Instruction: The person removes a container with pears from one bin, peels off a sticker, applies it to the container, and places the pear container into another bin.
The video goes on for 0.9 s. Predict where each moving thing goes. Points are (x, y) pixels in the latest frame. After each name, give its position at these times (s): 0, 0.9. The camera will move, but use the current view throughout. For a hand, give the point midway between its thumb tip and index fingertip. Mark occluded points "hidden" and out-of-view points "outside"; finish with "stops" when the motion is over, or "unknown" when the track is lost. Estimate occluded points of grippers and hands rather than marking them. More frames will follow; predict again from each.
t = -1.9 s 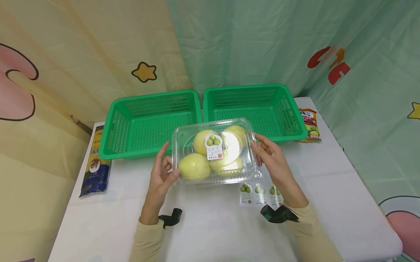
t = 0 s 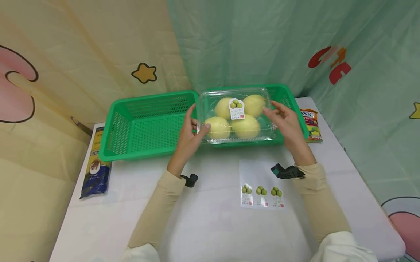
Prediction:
left hand: (201, 113) (217, 114)

